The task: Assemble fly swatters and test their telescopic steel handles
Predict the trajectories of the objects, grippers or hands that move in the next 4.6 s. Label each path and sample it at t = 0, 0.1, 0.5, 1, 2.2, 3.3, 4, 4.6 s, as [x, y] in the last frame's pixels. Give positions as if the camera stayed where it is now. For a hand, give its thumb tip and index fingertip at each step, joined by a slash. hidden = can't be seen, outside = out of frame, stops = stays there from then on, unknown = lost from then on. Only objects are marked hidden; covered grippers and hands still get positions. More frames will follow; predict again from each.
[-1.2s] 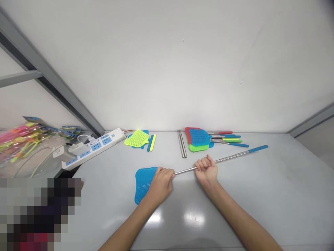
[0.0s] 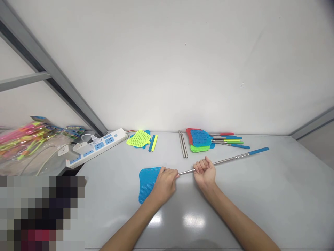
right hand: [205, 157]/[209, 168] [205, 157]/[208, 168] [206, 153]/[209, 163] [213, 149]/[214, 151] [225, 155]/[227, 158] [219, 158]/[220, 162] [216, 160]/[217, 164] [213, 161]/[214, 166]

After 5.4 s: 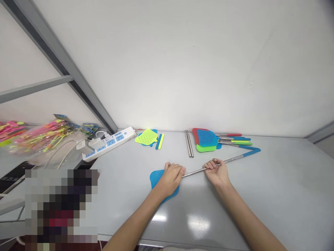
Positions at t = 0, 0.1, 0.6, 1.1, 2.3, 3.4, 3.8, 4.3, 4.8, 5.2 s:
blue fly swatter with steel handle: [201, 170] [202, 170] [209, 167] [210, 164] [215, 168] [207, 163] [209, 163] [209, 163] [205, 166] [205, 168]
left hand: [184, 169]/[183, 178] [182, 168]/[182, 176] [175, 162]/[178, 162] [169, 156]/[163, 149] [175, 165]/[173, 165] [171, 157]/[169, 156] [169, 157]/[169, 156] [174, 162]/[174, 156] [184, 173]/[185, 175] [185, 174]/[184, 181]
right hand: [214, 159]/[217, 162] [215, 159]/[218, 162] [221, 159]/[224, 161] [225, 157]/[228, 159] [225, 159]/[225, 168] [227, 156]/[229, 158] [237, 155]/[238, 157] [233, 156]/[235, 158] [228, 156]/[230, 157] [226, 155]/[229, 160]

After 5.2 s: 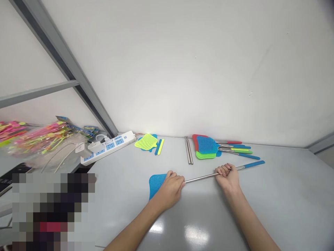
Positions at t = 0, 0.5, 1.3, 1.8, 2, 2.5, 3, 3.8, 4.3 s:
blue fly swatter with steel handle: [205, 177] [204, 177] [203, 178] [201, 180] [200, 181] [198, 178] [199, 174] [201, 175] [201, 176]
right hand: [226, 164]/[230, 170] [227, 165]/[228, 172] [223, 167]/[224, 176] [220, 170]/[219, 178] [218, 170]/[217, 179] [214, 168]/[213, 174] [220, 158]/[221, 162] [226, 159]/[230, 163] [233, 159]/[236, 163]

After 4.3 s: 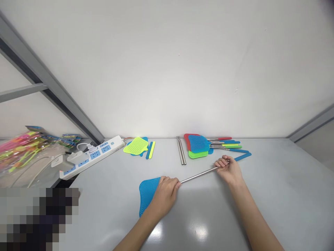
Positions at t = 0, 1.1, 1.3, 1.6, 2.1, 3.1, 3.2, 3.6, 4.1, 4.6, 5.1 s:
blue fly swatter with steel handle: [195, 176] [191, 179] [191, 179] [191, 179] [190, 180] [188, 182] [188, 182] [188, 182] [188, 183] [188, 182] [176, 185]
left hand: [179, 183]/[179, 191] [175, 183]/[174, 192] [175, 183]/[174, 193] [175, 183]/[174, 192] [175, 183]/[175, 192] [176, 184]/[175, 192] [176, 184]/[176, 192] [177, 184]/[176, 193] [177, 185]/[176, 194] [179, 184]/[179, 192] [183, 185]/[184, 185]
right hand: [224, 156]/[227, 160] [221, 160]/[223, 169] [221, 161]/[223, 170] [221, 161]/[222, 171] [219, 162]/[220, 172] [214, 165]/[216, 174] [214, 165]/[215, 174] [214, 165]/[215, 175] [212, 166]/[214, 176] [212, 164]/[214, 171] [202, 165]/[203, 178]

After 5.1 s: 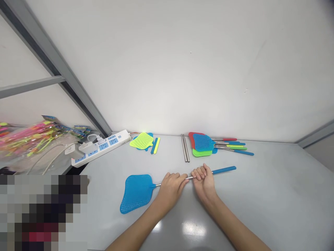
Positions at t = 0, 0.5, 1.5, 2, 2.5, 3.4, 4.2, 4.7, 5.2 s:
blue fly swatter with steel handle: [179, 180] [185, 179] [190, 178] [188, 175] [188, 172] [198, 173] [191, 182] [192, 182] [194, 183]
left hand: [187, 180]/[187, 181] [190, 179]/[187, 186] [188, 180]/[185, 188] [185, 177]/[181, 183] [184, 175]/[179, 179] [181, 176]/[179, 181] [182, 183]/[181, 189] [184, 182]/[182, 190] [186, 183]/[185, 189]
right hand: [206, 163]/[206, 176] [213, 158]/[215, 171] [228, 156]/[231, 168] [224, 157]/[227, 168] [210, 159]/[208, 158] [210, 160]/[210, 168] [208, 168]/[209, 179] stops

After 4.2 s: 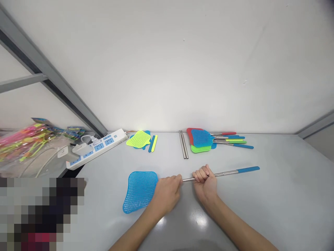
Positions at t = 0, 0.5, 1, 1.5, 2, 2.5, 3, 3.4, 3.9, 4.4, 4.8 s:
blue fly swatter with steel handle: [190, 179] [191, 180] [193, 180] [197, 177] [200, 172] [198, 176] [197, 173] [192, 170] [192, 171] [194, 171] [200, 170]
left hand: [181, 181]/[180, 187] [183, 180]/[181, 187] [184, 181]/[184, 187] [185, 180]/[186, 185] [198, 191]/[205, 195] [159, 169]/[166, 171] [156, 167]/[166, 166] [152, 168]/[162, 162] [155, 169]/[163, 164] [159, 166]/[164, 159] [162, 168]/[162, 162]
right hand: [206, 164]/[208, 176] [207, 165]/[208, 176] [208, 165]/[208, 177] [209, 163]/[209, 174] [217, 159]/[216, 170] [208, 163]/[210, 174] [209, 162]/[210, 171] [213, 160]/[215, 167] [211, 159]/[214, 167] [214, 160]/[217, 167] [220, 159]/[223, 168]

